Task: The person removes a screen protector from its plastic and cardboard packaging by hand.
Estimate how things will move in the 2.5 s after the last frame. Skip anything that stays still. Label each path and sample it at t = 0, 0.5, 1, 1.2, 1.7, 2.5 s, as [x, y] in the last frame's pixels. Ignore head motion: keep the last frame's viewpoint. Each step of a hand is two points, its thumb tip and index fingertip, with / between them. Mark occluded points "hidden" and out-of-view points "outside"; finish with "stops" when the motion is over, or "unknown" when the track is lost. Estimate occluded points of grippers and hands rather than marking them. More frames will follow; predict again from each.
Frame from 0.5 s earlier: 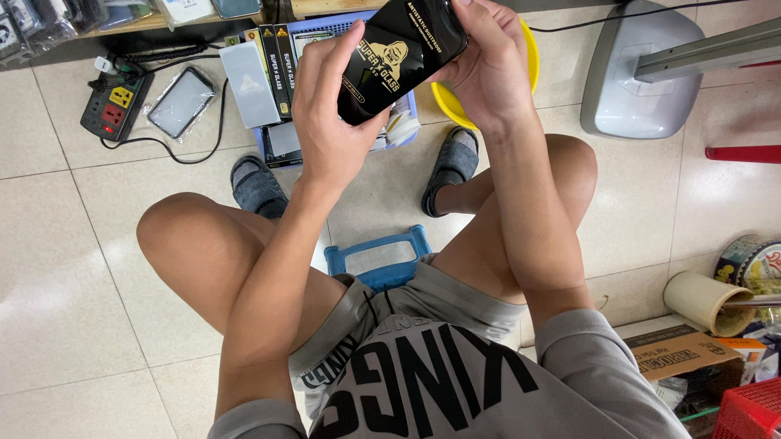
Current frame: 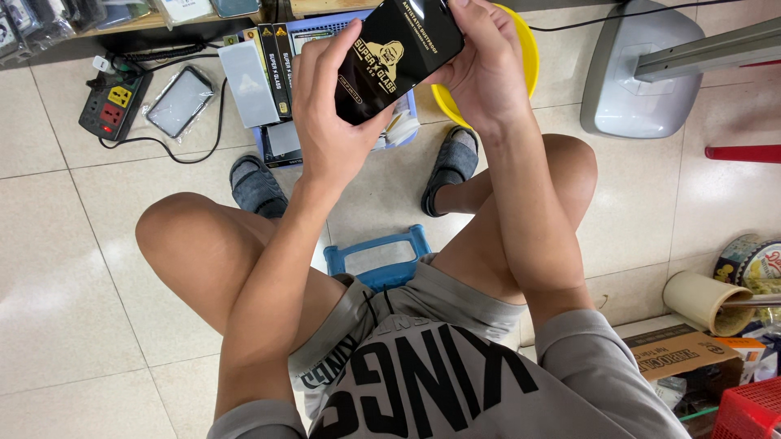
black screen protector with gold print: [395, 56] [387, 60] [391, 63] [392, 62] [377, 55] [354, 67]
left hand: [392, 84]/[356, 26] [411, 96]/[353, 33] [411, 100]/[366, 40] [414, 102]/[363, 34] [406, 82]/[339, 21] [341, 52]/[329, 21]
right hand: [454, 5]/[438, 20] [438, 12]/[422, 28] [440, 8]/[435, 13] [442, 6]/[437, 16] outside/[405, 20] [378, 59]/[385, 75]

